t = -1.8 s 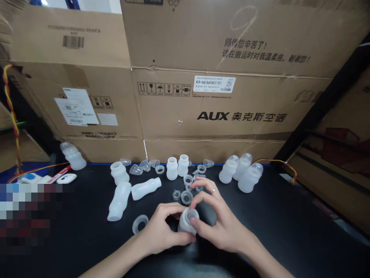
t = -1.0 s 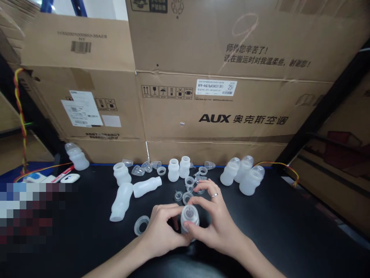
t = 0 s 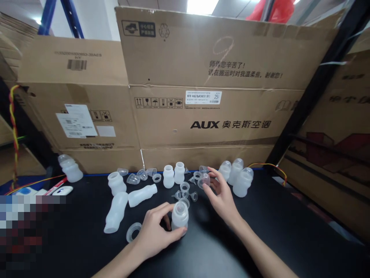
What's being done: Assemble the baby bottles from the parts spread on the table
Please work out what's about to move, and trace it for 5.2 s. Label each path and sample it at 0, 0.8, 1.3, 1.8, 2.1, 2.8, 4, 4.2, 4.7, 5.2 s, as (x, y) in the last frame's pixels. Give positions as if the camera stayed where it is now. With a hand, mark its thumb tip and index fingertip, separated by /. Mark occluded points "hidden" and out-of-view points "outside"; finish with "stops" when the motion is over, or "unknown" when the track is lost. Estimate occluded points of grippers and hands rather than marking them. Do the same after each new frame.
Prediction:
frosted baby bottle body: (180, 219) (180, 222) (180, 224) (199, 197) (201, 190) (219, 182) (228, 179) stops
clear dome bottle cap: (204, 181) (181, 206) (181, 211) (206, 179) (210, 175) (223, 171) (231, 168) stops
translucent screw ring: (184, 202) (184, 202) (184, 202) (184, 202) (184, 202) (184, 202) (189, 202) (193, 209) (188, 201) (191, 201)
clear silicone nipple: (194, 197) (194, 197) (194, 197) (194, 197) (194, 197) (194, 197) (200, 189) (202, 192) (187, 196) (189, 201)
left hand: (182, 229)/(182, 214) (178, 227)/(181, 218) (177, 230)/(182, 218) (178, 225)/(183, 215) (177, 225)/(183, 218) (177, 226)/(184, 219) (183, 208)/(188, 210) (187, 216)/(191, 216) (181, 209)/(185, 191) (184, 210)/(188, 195)
right hand: (205, 184)/(208, 169) (182, 221)/(179, 200) (179, 226)/(179, 202) (203, 188)/(208, 170) (209, 184)/(216, 165) (220, 176)/(223, 166) (203, 190)/(203, 190) (200, 196)/(200, 187) (187, 210)/(187, 192) (190, 208)/(188, 191)

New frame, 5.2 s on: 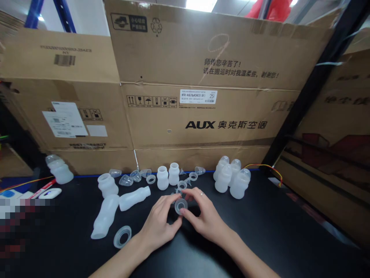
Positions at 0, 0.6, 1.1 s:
translucent screw ring: (181, 206) (183, 216) (183, 227)
clear silicone nipple: (181, 205) (184, 216) (183, 227)
left hand: (177, 214)/(181, 198) (181, 222)/(189, 206) (186, 234)/(189, 214)
right hand: (184, 211)/(182, 193) (182, 216)/(181, 213) (179, 227)/(182, 220)

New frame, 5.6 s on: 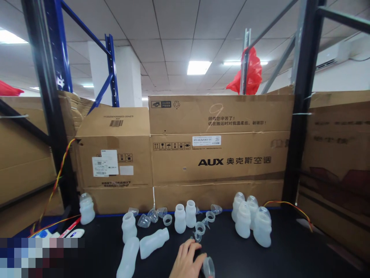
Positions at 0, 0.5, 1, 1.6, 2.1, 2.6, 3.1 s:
translucent screw ring: (209, 268) (208, 270) (181, 223) (183, 208) (178, 218) (172, 221) (175, 225)
clear silicone nipple: (205, 266) (204, 268) (178, 221) (182, 204) (177, 214) (169, 218) (172, 223)
frosted baby bottle body: (180, 219) (180, 219) (180, 219) (185, 222) (182, 226) (188, 234) (191, 239)
left hand: (210, 273)/(206, 256) outside/(206, 257) (180, 230)/(177, 219) (186, 215)/(184, 204) (183, 223)/(182, 212) (177, 223)/(174, 213) (177, 226)/(177, 216)

